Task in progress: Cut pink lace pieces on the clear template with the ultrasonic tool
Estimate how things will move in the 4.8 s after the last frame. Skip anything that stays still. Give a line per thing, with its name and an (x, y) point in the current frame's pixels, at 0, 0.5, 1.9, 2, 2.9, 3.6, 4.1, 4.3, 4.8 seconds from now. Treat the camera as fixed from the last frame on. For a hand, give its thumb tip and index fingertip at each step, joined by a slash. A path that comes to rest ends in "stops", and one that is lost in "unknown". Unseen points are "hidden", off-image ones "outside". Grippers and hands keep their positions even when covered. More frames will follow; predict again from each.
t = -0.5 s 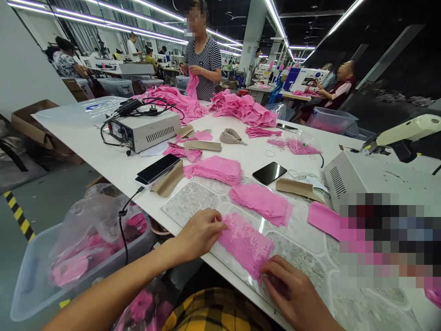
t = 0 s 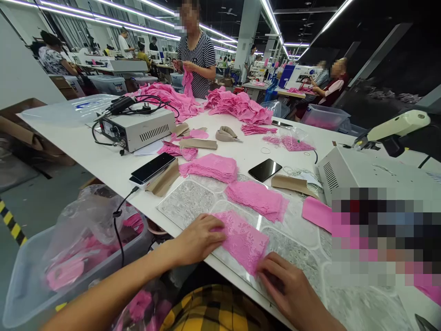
pink lace piece with lining: (241, 240) (240, 239) (235, 231) (236, 230) (235, 229) (240, 240) (246, 226) (230, 174) (215, 165)
left hand: (222, 242)/(226, 241) (212, 236)/(219, 232) (250, 260)/(247, 265) (252, 258)/(247, 264) (252, 263)/(251, 267) (210, 237)/(217, 233) (209, 211)/(212, 213) (213, 165)/(213, 161) (206, 167)/(206, 167)
right hand: (261, 271)/(257, 279) (258, 271)/(253, 274) (267, 262)/(262, 270) (268, 261)/(262, 269) (270, 265)/(263, 268) (258, 273)/(250, 274) (262, 217)/(265, 229) (249, 162)/(250, 172) (237, 174)/(236, 174)

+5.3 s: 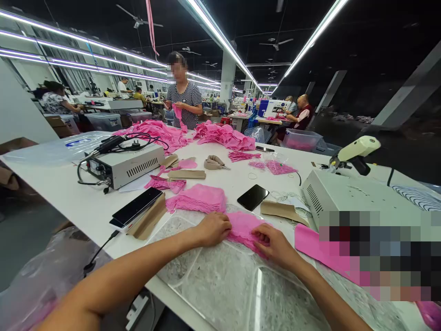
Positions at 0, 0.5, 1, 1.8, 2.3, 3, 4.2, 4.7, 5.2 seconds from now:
pink lace piece: (245, 227) (244, 227) (249, 231) (241, 228) (245, 228) (250, 225) (228, 287) (224, 278) (224, 278)
pink lace piece: hidden hidden hidden hidden hidden hidden (254, 233) (240, 234) (248, 230)
left hand: (231, 232)/(228, 233) (232, 229)/(231, 222) (243, 228)/(240, 219) (228, 214)/(226, 209) (229, 211)/(227, 210) (234, 207)/(233, 207) (208, 282)/(223, 271) (216, 237)/(223, 219) (234, 215)/(235, 210)
right hand: (255, 241)/(251, 236) (254, 229)/(255, 239) (256, 225)/(257, 234) (263, 235)/(259, 235) (262, 228)/(262, 233) (272, 218)/(273, 221) (229, 240)/(223, 242) (228, 219)/(231, 223) (253, 215)/(255, 219)

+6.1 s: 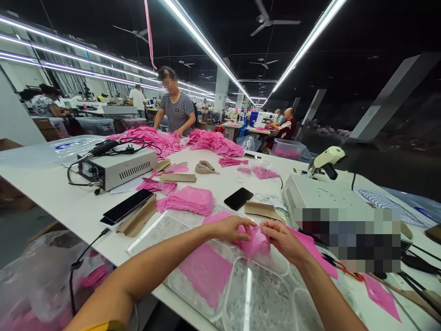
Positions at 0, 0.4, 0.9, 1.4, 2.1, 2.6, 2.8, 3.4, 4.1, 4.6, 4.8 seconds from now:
pink lace piece: (256, 241) (263, 245) (326, 314) (339, 322) outside stops
plain pink fabric piece: hidden hidden hidden hidden (305, 243) (296, 238) (294, 237) (311, 304) (312, 316) (314, 317) (316, 318)
left hand: (250, 240)/(254, 233) (260, 232)/(241, 232) (320, 293)/(328, 298) (282, 307)/(291, 307) (289, 244)/(288, 237) (288, 239)/(287, 234) (289, 240)/(286, 235) (282, 301)/(288, 315) (277, 312)/(284, 328) (280, 319)/(285, 328) (284, 328)/(286, 330)
right hand: (260, 226)/(263, 233) (263, 232)/(263, 236) (340, 279)/(331, 274) outside (332, 273)/(328, 273) (308, 246)/(304, 248) (298, 247)/(297, 244) outside/(327, 314) outside outside outside

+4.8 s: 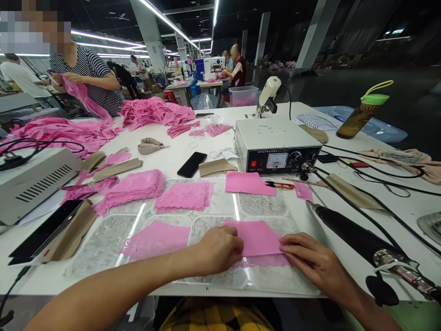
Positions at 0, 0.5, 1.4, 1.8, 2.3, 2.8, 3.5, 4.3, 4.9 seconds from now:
plain pink fabric piece: (257, 238) (256, 238) (258, 240) (259, 242) (253, 235) (189, 233) (174, 248) (165, 251) (160, 253)
left hand: (236, 257)/(238, 258) (231, 251)/(236, 261) (232, 250)/(238, 261) (232, 247)/(234, 257) (231, 246)/(237, 251) (199, 229)/(204, 220) (153, 240)/(165, 227) (145, 241)/(159, 227) (138, 244)/(154, 228)
right hand: (289, 250)/(279, 250) (289, 253)/(278, 250) (289, 250)/(281, 251) (290, 248)/(283, 247) (280, 239)/(273, 237) (196, 221)/(177, 225) (198, 235)/(204, 236) (184, 264)/(183, 274) (180, 269)/(174, 279)

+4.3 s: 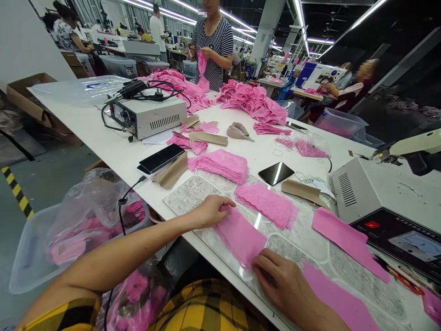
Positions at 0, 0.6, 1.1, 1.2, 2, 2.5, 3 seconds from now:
plain pink fabric piece: (242, 235) (239, 235) (241, 236) (243, 238) (262, 229) stops
left hand: (223, 212)/(236, 208) (217, 210)/(232, 206) (206, 222)/(218, 223) (207, 222)/(220, 222) outside outside outside
right hand: (261, 264)/(254, 270) (258, 267)/(248, 270) (260, 270)/(251, 279) (267, 273)/(256, 279) unknown

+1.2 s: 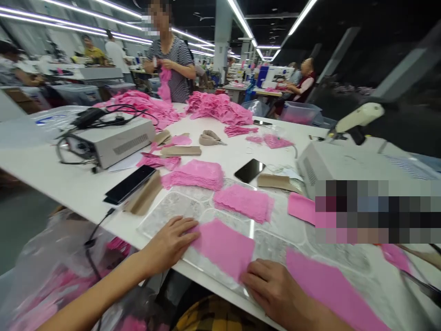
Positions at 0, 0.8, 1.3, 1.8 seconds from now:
plain pink fabric piece: (223, 246) (239, 231) stops
left hand: (188, 240)/(201, 236) (339, 307)/(358, 301) (348, 328)/(375, 321) outside/(373, 321)

